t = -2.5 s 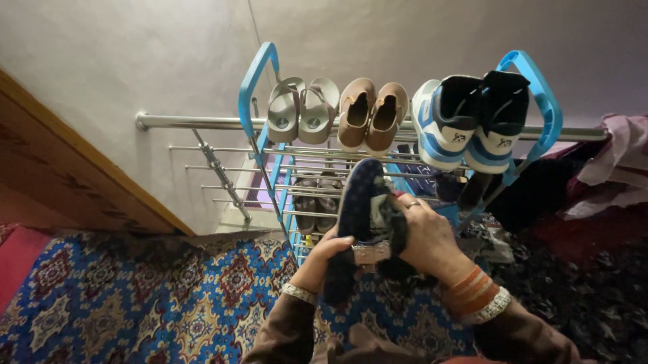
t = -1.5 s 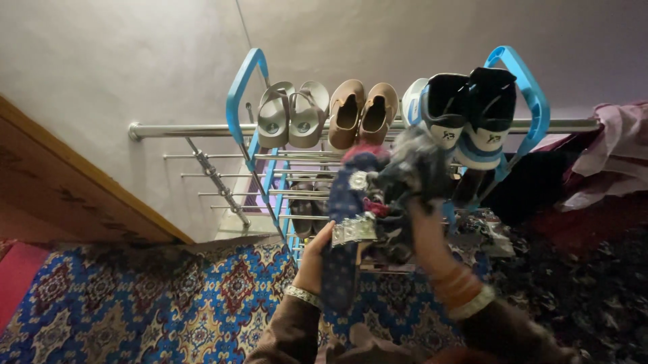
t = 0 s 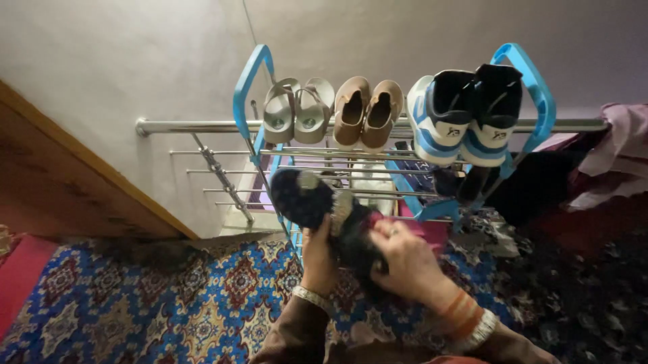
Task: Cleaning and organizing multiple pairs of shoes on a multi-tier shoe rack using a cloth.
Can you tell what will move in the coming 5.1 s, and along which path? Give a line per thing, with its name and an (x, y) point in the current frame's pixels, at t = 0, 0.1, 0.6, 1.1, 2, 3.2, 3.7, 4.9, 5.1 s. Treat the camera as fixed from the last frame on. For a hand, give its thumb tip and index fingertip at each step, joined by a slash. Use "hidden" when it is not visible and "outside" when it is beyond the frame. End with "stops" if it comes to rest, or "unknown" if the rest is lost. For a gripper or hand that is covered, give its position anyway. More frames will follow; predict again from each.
dark patterned and red cloth: (367, 248) (360, 288) (397, 245) (388, 203) (398, 206) (379, 227) (392, 202) (374, 246) (350, 259)
navy dotted slipper: (319, 207) (310, 199) (343, 206) (348, 190) (347, 222) (347, 219) (356, 222) (331, 243) (334, 236)
left hand: (325, 219)/(327, 209) (303, 212)/(320, 205) (343, 220)/(352, 211) (336, 220)/(346, 212) (335, 233)/(334, 211) (356, 227)/(348, 202) (364, 234)/(356, 203) (298, 211)/(335, 205) (338, 225)/(354, 216)
right hand: (372, 265)/(374, 226) (370, 300)/(355, 259) (416, 219)/(400, 226) (413, 189)/(400, 179) (381, 213)/(386, 192) (377, 228)/(383, 202) (388, 205)/(396, 181) (375, 256)/(379, 234) (351, 261)/(347, 231)

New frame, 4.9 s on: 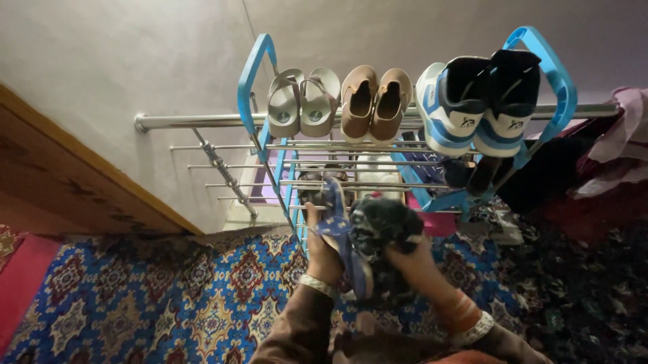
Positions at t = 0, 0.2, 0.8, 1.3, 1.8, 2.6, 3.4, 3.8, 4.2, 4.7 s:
dark patterned and red cloth: (385, 238) (364, 251) (369, 284) (391, 280) (400, 254) (428, 242) (445, 232) (446, 234) (447, 248) (438, 249)
navy dotted slipper: (342, 235) (344, 228) (302, 223) (362, 188) (402, 175) (434, 165) (432, 157) stops
navy and light blue shoe box: (425, 174) (425, 174) (425, 174) (425, 174) (425, 174) hidden hidden hidden hidden (408, 198)
left hand: (309, 202)/(346, 196) (350, 217)/(365, 208) (298, 215)/(296, 199) (367, 193)/(337, 183) (394, 213)/(380, 190) (415, 168)/(408, 148) (412, 202)/(408, 201) (407, 198)/(405, 201) (402, 201)/(402, 196) (392, 206)/(385, 213)
right hand: (387, 248)/(390, 225) (364, 254)/(361, 223) (365, 278)/(358, 254) (399, 272)/(396, 256) (430, 242)/(422, 240) (455, 225)/(447, 227) (443, 222)/(466, 195) (447, 220)/(457, 202) (444, 230)/(455, 216) (438, 238)/(453, 209)

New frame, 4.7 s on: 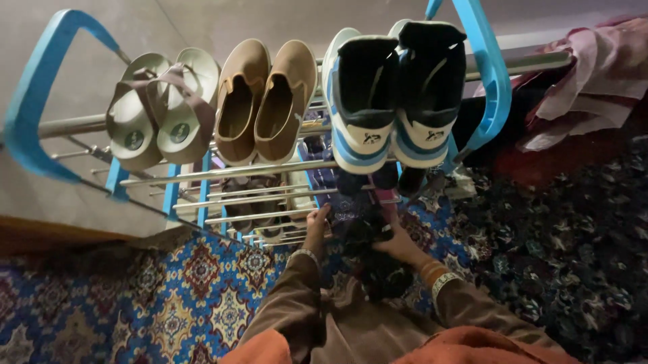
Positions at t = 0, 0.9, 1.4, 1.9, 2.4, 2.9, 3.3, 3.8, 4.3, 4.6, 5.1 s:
dark patterned and red cloth: (375, 255) (364, 279) (372, 284) (368, 282) (373, 287) (355, 258) (381, 215) (286, 319) (339, 236) outside (272, 264)
navy and light blue shoe box: (342, 197) (320, 211) (327, 213) (322, 215) (308, 226) (294, 286) (277, 265) (279, 277) (327, 307) (260, 245) (302, 308)
left hand: (327, 205)/(323, 210) (297, 229)/(312, 235) (307, 232)/(316, 242) (298, 232)/(323, 238) (301, 254)/(306, 268) (278, 323)/(290, 301) (243, 296)/(271, 287) (262, 328)/(276, 277) (293, 341)/(284, 266) (238, 290)/(264, 256) (265, 318)/(286, 265)
right hand: (373, 244)/(390, 205) (375, 254)/(368, 260) (376, 262)/(372, 261) (371, 261)/(369, 253) (380, 263)/(380, 260) (373, 250)/(363, 254) (380, 244)/(373, 245) (297, 353)/(337, 276) (359, 267)/(386, 224) outside (295, 302)/(289, 260)

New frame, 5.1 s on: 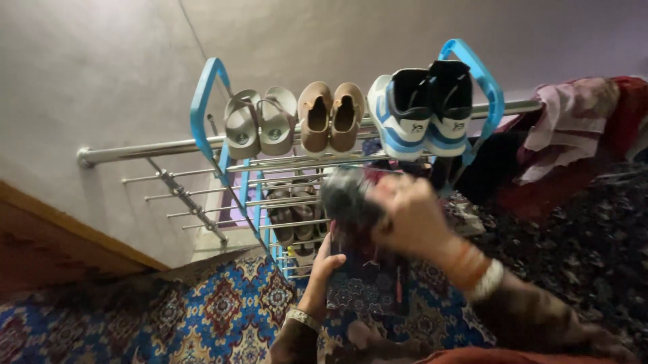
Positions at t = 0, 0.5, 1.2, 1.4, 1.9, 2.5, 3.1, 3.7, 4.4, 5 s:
dark patterned and red cloth: (354, 200) (341, 213) (401, 177) (373, 212) (376, 188) (377, 172) (394, 215) (441, 195) (443, 195) (451, 192)
navy and light blue shoe box: (367, 253) (376, 257) (376, 229) (364, 229) (364, 230) (368, 227) (312, 187) (339, 166) (369, 274) (383, 268)
left hand: (340, 258)/(347, 229) (351, 260)/(344, 227) (348, 254)/(336, 219) (348, 254)/(331, 214) (351, 260)/(321, 216) (363, 258)/(325, 211) (325, 221)/(300, 211) (390, 240)/(304, 215) (283, 261)/(309, 247) (323, 263)/(301, 240)
right hand: (370, 230)/(368, 195) (359, 238)/(358, 204) (419, 205)/(426, 165) (399, 241)/(397, 210) (399, 216)/(401, 177) (388, 203)/(400, 160) (389, 246)/(423, 205) (418, 200)/(395, 197) (439, 183)/(422, 182) (457, 208)/(449, 204)

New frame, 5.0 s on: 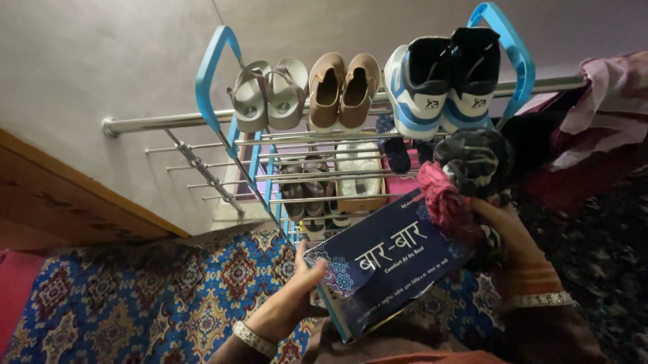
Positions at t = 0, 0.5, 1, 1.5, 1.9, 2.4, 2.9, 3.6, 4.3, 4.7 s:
dark patterned and red cloth: (466, 182) (508, 156) (385, 186) (359, 203) (538, 98) (483, 117) (338, 227) (353, 216) (372, 267) (373, 253)
navy and light blue shoe box: (385, 258) (369, 231) (370, 207) (423, 168) (386, 211) (344, 183) (339, 153) (326, 217) (303, 235) (291, 212)
left hand: (321, 251)/(303, 224) (326, 254)/(298, 221) (350, 232)/(302, 182) (366, 245)/(364, 200) (324, 247)/(287, 184) (288, 216)/(307, 207) (291, 228)/(315, 206) (304, 259)/(330, 242) (281, 274)/(305, 267) (277, 242)/(282, 240)
right hand: (470, 200)/(463, 194) (503, 182)/(520, 156) (401, 203)/(412, 165) (382, 232)/(376, 179) (470, 148)/(480, 106) (459, 161)/(469, 121) (351, 244)/(351, 213) (363, 242)/(369, 209) (379, 262)/(371, 264) (380, 243)/(370, 246)

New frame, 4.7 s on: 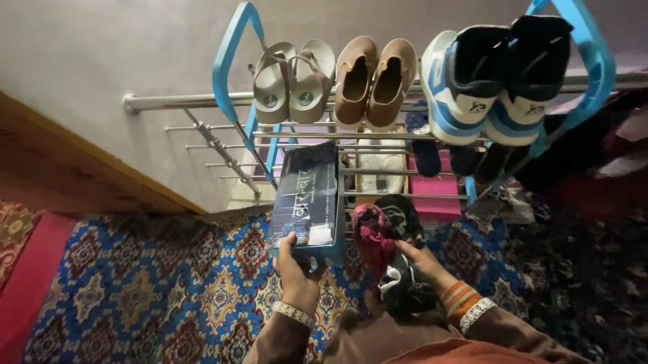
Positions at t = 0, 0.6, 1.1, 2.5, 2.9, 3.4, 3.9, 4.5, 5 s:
dark patterned and red cloth: (390, 251) (380, 226) (390, 230) (382, 267) (377, 263) (366, 252) (395, 218) (319, 247) (325, 210)
navy and light blue shoe box: (308, 204) (300, 151) (291, 143) stops
brown buckled sandal: hidden hidden hidden (319, 204) (320, 208) (319, 247) (327, 230) (340, 191) (342, 230)
left hand: (290, 233)/(296, 231) (289, 166)/(285, 172) (282, 143)/(262, 169) (316, 207)/(318, 212) (319, 208)/(314, 212) (318, 281)/(319, 276) (318, 307)/(301, 248) (345, 278)/(331, 216) (360, 266)/(350, 222)
right hand: (398, 241)/(387, 242) (391, 219)/(382, 220) (397, 223)/(389, 222) (396, 266)/(392, 268) (386, 261)/(389, 267) (373, 247)/(380, 251) (395, 238)/(383, 234) (358, 256)/(345, 219) (345, 208)/(335, 181)

